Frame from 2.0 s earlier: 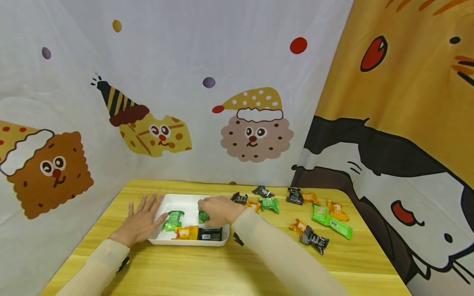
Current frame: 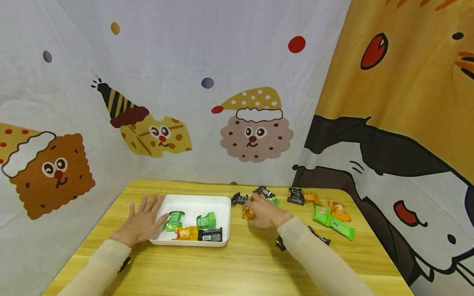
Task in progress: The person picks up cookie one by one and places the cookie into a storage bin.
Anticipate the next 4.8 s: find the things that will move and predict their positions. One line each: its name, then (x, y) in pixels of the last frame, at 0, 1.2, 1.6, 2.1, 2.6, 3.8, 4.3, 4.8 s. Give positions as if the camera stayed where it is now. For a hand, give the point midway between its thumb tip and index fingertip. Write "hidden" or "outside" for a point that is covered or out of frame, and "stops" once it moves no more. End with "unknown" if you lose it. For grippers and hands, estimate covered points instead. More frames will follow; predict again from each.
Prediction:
orange wrapped cookie: (249, 214) (245, 218) (242, 215) (237, 208) (226, 205) (196, 207) (185, 214) (188, 212)
right hand: (247, 216) (249, 218) (247, 215) (242, 212) (231, 208) (203, 214) (190, 214) (199, 219)

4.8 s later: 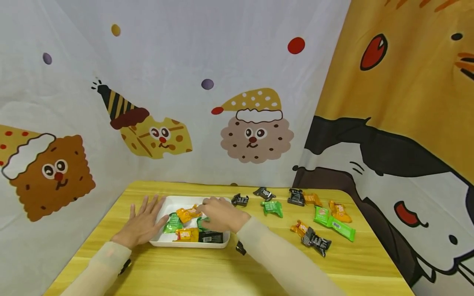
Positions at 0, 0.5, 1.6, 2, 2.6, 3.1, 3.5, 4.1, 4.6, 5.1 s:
black wrapped cookie: (316, 241) (316, 241) (311, 240) (312, 239) (313, 240) (313, 239) (311, 238) (304, 234) (295, 230) (281, 223)
right hand: (199, 220) (229, 225) (304, 241) (307, 242) (310, 243) (311, 242) (309, 239) (301, 236) (292, 233) (280, 224)

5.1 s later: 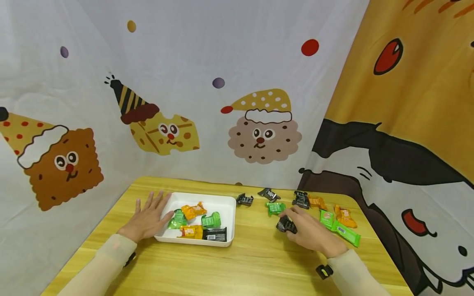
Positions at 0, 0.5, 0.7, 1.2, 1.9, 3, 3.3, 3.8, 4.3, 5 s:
black wrapped cookie: (287, 224) (270, 216) (263, 214) (247, 206) (224, 203) (212, 207) (214, 207) stops
right hand: (284, 226) (268, 218) (262, 214) (245, 208) (222, 205) (210, 205) (214, 204) (227, 205) (249, 211) (284, 223)

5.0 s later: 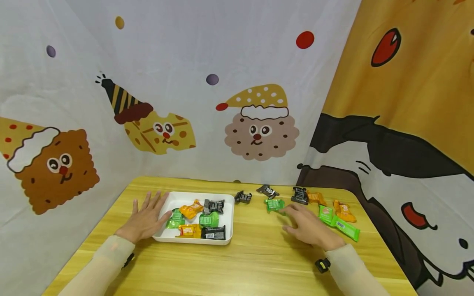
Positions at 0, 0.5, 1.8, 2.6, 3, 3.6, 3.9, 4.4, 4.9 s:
orange wrapped cookie: (306, 230) (303, 230) (303, 229) (301, 229) (298, 229) (288, 228) (281, 227) (269, 227) (254, 217)
right hand: (282, 220) (294, 230) (299, 232) (299, 231) (296, 230) (286, 228) (279, 226) (267, 227) (252, 215)

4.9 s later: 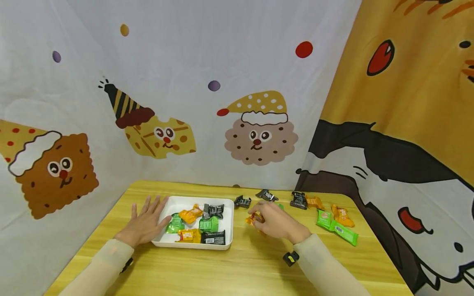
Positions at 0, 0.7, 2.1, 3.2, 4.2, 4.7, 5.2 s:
orange wrapped cookie: (255, 220) (224, 214) (219, 225) stops
right hand: (252, 219) (222, 214) (213, 221) (243, 207) (241, 204) (244, 208) (246, 210)

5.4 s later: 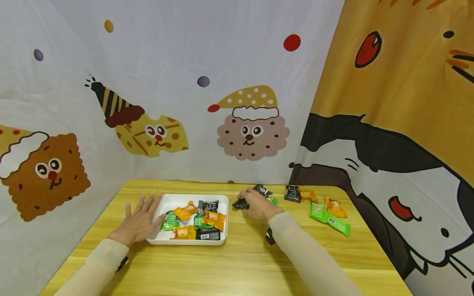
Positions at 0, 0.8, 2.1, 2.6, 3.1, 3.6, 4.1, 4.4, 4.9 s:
black wrapped cookie: (240, 203) (238, 201) (216, 202) (212, 204) (213, 205) (219, 205) stops
right hand: (241, 206) (237, 203) (215, 204) (211, 207) (211, 207) (216, 206) (230, 208) (242, 209) (269, 209)

